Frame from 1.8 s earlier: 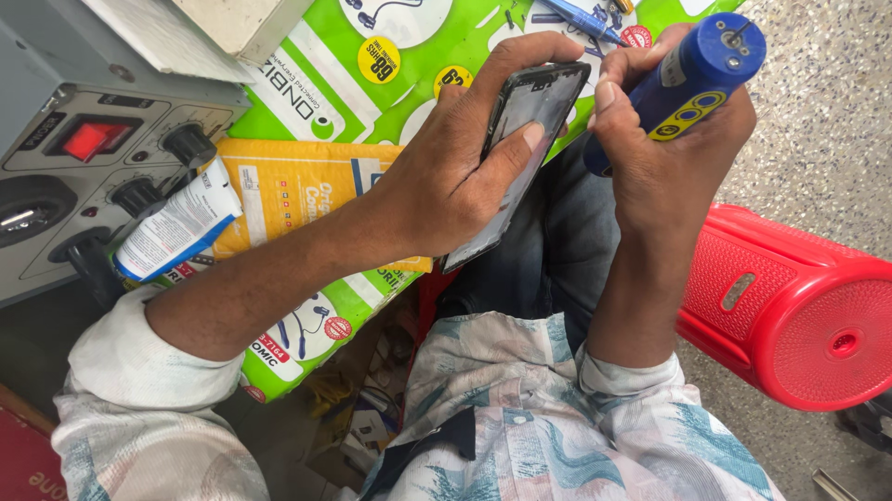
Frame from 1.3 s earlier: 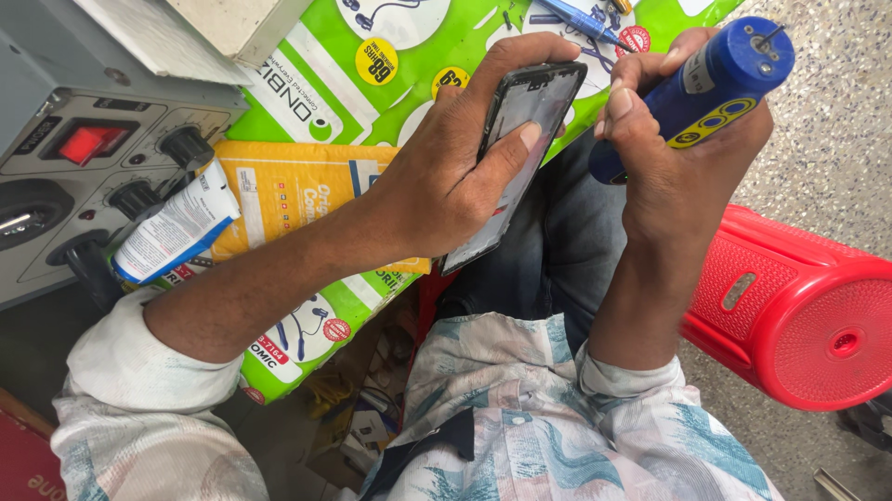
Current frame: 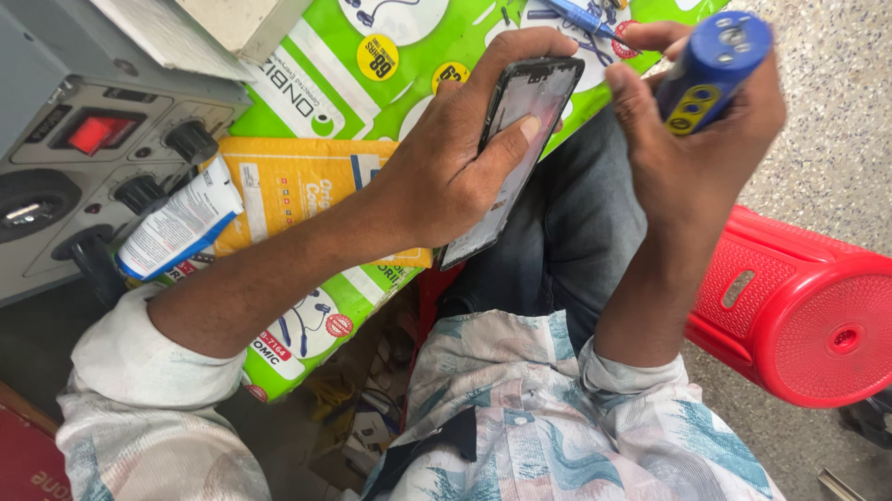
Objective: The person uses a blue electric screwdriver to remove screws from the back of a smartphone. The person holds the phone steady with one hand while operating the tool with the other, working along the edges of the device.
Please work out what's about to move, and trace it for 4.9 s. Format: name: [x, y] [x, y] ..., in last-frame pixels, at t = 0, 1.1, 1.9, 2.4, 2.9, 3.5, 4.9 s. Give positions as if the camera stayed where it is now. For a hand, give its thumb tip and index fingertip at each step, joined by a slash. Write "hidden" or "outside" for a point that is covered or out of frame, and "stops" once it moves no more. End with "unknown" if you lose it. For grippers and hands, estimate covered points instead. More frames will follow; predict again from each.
smartphone frame with gray panel: [510, 161] outside outside outside outside outside outside
blue electric screwdriver: [704, 84] [545, 484] outside outside outside outside outside
left hand: [535, 137]/[566, 65] outside outside outside outside outside outside
right hand: [627, 82]/[679, 70] [504, 449]/[530, 472] outside outside outside outside outside

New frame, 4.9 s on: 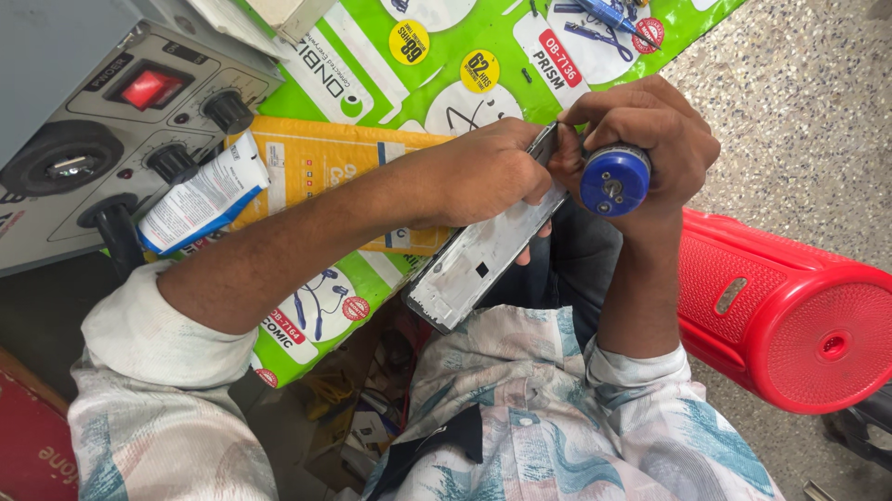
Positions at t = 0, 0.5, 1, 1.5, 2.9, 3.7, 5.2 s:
smartphone frame with gray panel: [493, 228] [502, 238] [536, 230] [573, 244] [606, 246] [614, 200] [637, 265]
blue electric screwdriver: [615, 177] [621, 190] [663, 183] [730, 187] [840, 159] [797, 205] [672, 315]
left hand: [535, 193]/[552, 197] [545, 201]/[565, 201] [581, 193]/[596, 194] [618, 211]/[626, 211] [656, 230]/[693, 212] [673, 167]/[678, 120] [688, 244]/[707, 200]
right hand: [559, 121]/[606, 130] [569, 135]/[616, 145] [604, 127]/[658, 135] [675, 127]/[730, 141] [782, 114]/[826, 118] [817, 208]/[763, 163] [670, 299]/[640, 282]

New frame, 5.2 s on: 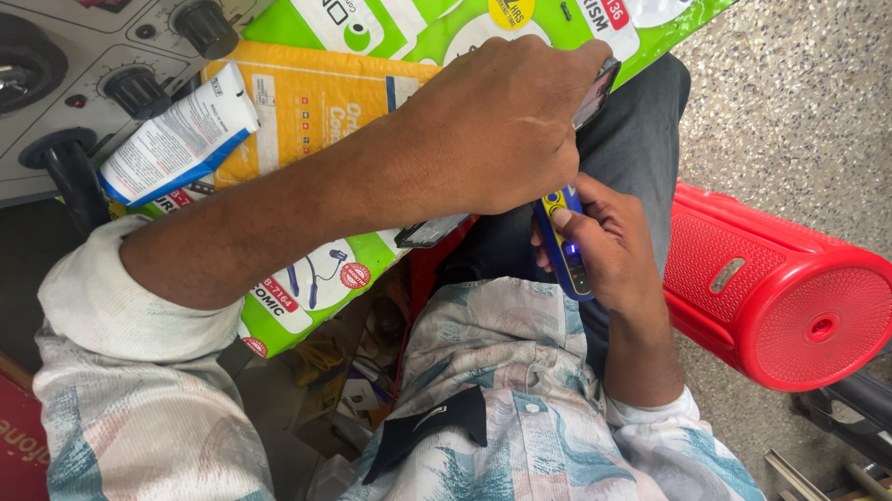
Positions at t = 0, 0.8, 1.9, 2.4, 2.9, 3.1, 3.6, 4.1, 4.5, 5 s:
smartphone frame with gray panel: [505, 156] [534, 159] [570, 172] [588, 174] [605, 177] [608, 177] [627, 172] [652, 176] [664, 178] [661, 184]
blue electric screwdriver: [564, 237] [606, 230] [634, 223] [650, 223] [661, 226] [687, 198] [701, 208] [727, 200] [738, 199] [749, 219]
left hand: [564, 125]/[590, 62] [586, 125]/[610, 89] [625, 150]/[650, 101] [645, 154]/[679, 90] [663, 150]/[702, 88] [665, 152]/[701, 91] [683, 146]/[724, 81] [710, 151]/[747, 94] [720, 154]/[767, 85] [733, 148]/[767, 82]
right hand: [561, 215]/[534, 197] [607, 214]/[575, 197] [630, 204]/[606, 198] [648, 202]/[622, 195] [658, 215]/[632, 205] [684, 178]/[664, 171] [700, 196]/[674, 180] [720, 189]/[711, 158] [732, 189]/[723, 159] [751, 212]/[723, 196]

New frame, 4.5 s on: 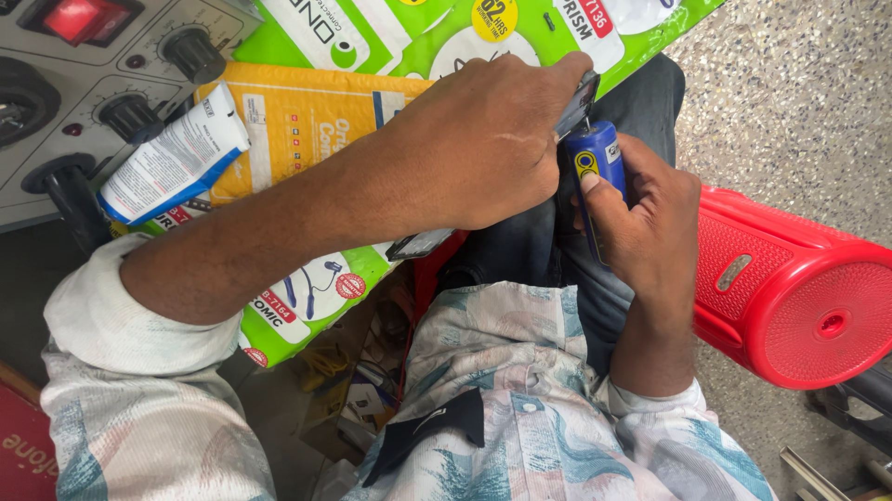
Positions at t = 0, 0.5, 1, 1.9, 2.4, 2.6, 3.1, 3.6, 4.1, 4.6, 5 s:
smartphone frame with gray panel: [493, 168] [490, 175] [459, 183] [456, 172] [458, 173] [459, 174] [460, 176] [454, 175] [455, 174] [454, 182] [453, 187]
blue electric screwdriver: [599, 188] [617, 209] [590, 223] [596, 211] [644, 172] [650, 157] [597, 204] [695, 159] [633, 154] [577, 203] [622, 162]
left hand: [543, 140]/[579, 63] [552, 133]/[582, 61] [517, 132]/[524, 107] [521, 138]/[528, 92] [525, 136]/[539, 87] [528, 136]/[527, 98] [522, 144]/[522, 103] [519, 147]/[511, 113] [514, 145]/[505, 114] [511, 139]/[502, 122] [503, 149]/[494, 135]
right hand: [589, 178]/[585, 146] [615, 201]/[595, 186] [582, 216]/[561, 190] [584, 201]/[565, 175] [629, 171]/[624, 131] [566, 159]/[633, 127] [567, 156]/[610, 164] [647, 130]/[695, 125] [562, 144]/[619, 127] [552, 143]/[587, 161] [577, 137]/[623, 127]

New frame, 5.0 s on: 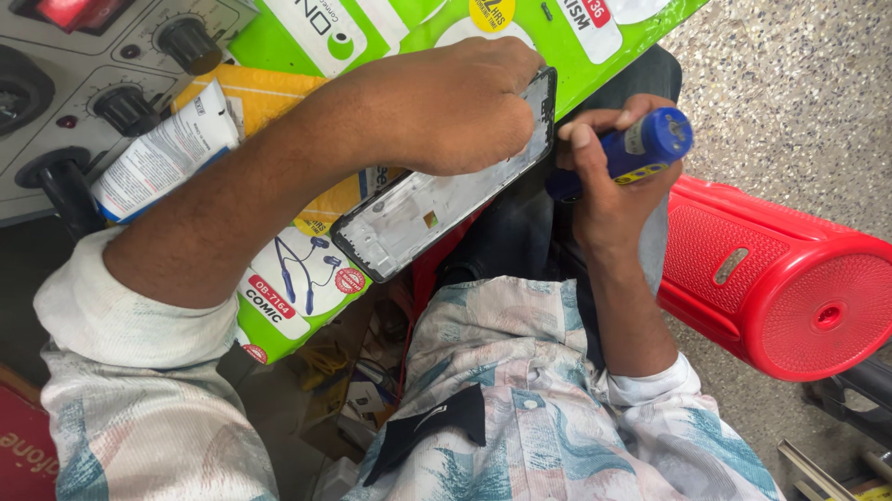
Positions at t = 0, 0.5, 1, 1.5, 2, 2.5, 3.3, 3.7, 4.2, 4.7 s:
smartphone frame with gray panel: [449, 181] [450, 184] [452, 185] [451, 185] [454, 184] [456, 188] [464, 193] [462, 195] [500, 143] [549, 111]
blue electric screwdriver: [620, 156] [600, 193] [573, 191] [652, 186] [647, 210] [546, 307] [605, 226] [562, 236] [627, 185] [561, 226]
left hand: [500, 142]/[490, 128] [503, 140]/[497, 122] [495, 147]/[484, 135] [507, 130]/[505, 115] [503, 126]/[508, 102] [505, 131]/[505, 114] [515, 161]/[499, 144] [520, 145]/[527, 119] [548, 96]/[555, 43] [569, 29]/[552, 56]
right hand: [575, 130]/[622, 119] [550, 145]/[596, 153] [542, 143]/[577, 145] [603, 140]/[657, 142] [586, 183]/[622, 180] [500, 259]/[528, 274] [551, 191]/[586, 194] [526, 217]/[543, 208] [626, 162]/[631, 144] [578, 216]/[542, 176]

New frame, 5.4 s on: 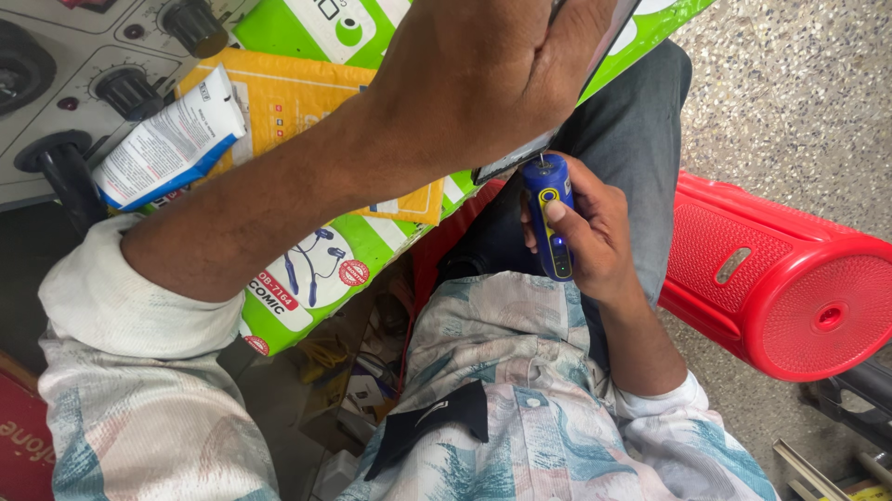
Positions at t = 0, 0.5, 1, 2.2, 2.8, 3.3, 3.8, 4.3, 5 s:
smartphone frame with gray panel: [557, 81] [523, 104] [513, 110] [499, 121] stops
blue electric screwdriver: [552, 217] [535, 229] [514, 226] [494, 240] [483, 252] [483, 245] [479, 244] stops
left hand: outside/[597, 2] [554, 34]/[561, 11] [573, 47]/[570, 15] [532, 71]/[513, 62] [514, 90]/[498, 77] [525, 98]/[515, 84] stops
right hand: [551, 205]/[530, 168] [520, 226]/[510, 189] [498, 234]/[491, 187] [484, 244]/[474, 209] [471, 266]/[459, 228] [475, 257]/[466, 222] [467, 256]/[462, 224] stops

